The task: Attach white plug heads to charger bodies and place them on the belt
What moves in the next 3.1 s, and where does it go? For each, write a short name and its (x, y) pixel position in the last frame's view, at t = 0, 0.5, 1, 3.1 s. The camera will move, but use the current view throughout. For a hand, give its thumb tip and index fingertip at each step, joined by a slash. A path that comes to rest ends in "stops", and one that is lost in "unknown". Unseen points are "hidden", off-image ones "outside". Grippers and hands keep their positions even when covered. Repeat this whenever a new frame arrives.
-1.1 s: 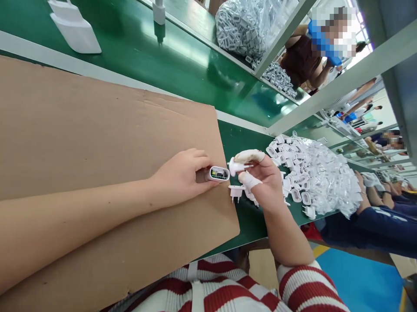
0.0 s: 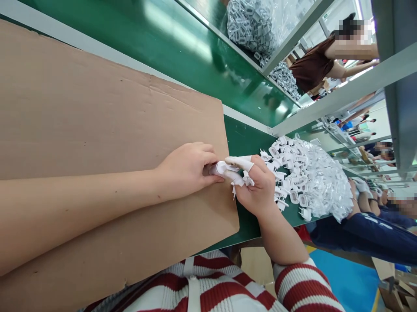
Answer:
left hand: (223, 176)/(216, 174) (223, 176)/(217, 172) (222, 174)/(211, 174) (220, 159)/(223, 161)

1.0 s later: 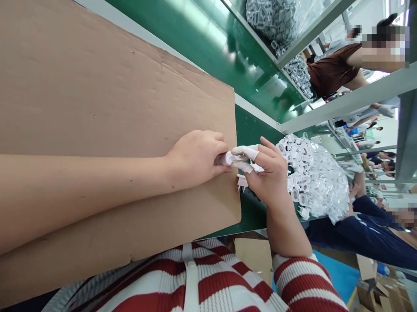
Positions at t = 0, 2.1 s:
left hand: (229, 165)/(218, 163) (230, 149)/(231, 152)
right hand: (242, 158)/(234, 155) (234, 167)/(238, 149)

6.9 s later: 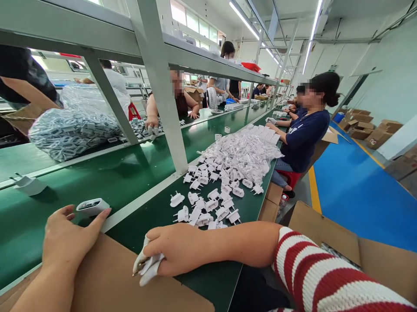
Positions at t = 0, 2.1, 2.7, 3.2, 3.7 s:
white charger body: (93, 207) (90, 311) outside outside outside
white two-pin plug head: (147, 265) (142, 291) (127, 286) outside (123, 304)
left hand: (113, 205)/(72, 204) (125, 293)/(119, 288) (138, 306)/(141, 287) (137, 303)/(141, 299) (135, 301)/(138, 299)
right hand: (154, 265)/(144, 268) (142, 299)/(138, 290) (135, 282)/(123, 276) (135, 288)/(110, 304) (139, 281)/(124, 291)

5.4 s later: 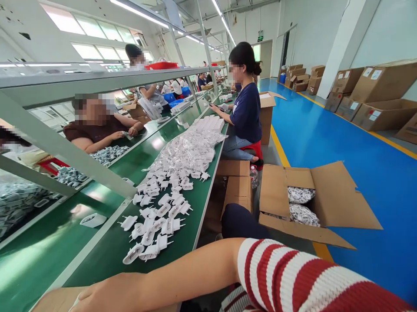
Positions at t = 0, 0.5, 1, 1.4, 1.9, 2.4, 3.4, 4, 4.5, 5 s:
white charger body: hidden hidden (73, 308) outside outside hidden hidden hidden hidden hidden
white two-pin plug head: hidden hidden (73, 302) outside outside hidden hidden hidden hidden hidden
white charger body: (93, 220) (93, 220) (93, 220) (93, 220) (93, 220) outside outside outside outside outside
white two-pin plug head: hidden hidden hidden hidden (129, 232) (75, 268) outside outside outside outside

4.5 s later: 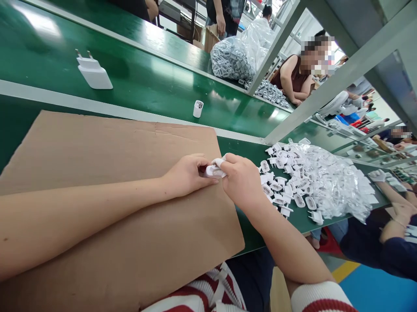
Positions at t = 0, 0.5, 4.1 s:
white charger body: (206, 171) (205, 169) (168, 152)
left hand: (221, 181)/(210, 178) (223, 180)/(214, 177) (185, 176)/(180, 154)
right hand: (230, 173)/(225, 179) (226, 173)/(219, 173) (265, 224)/(267, 224)

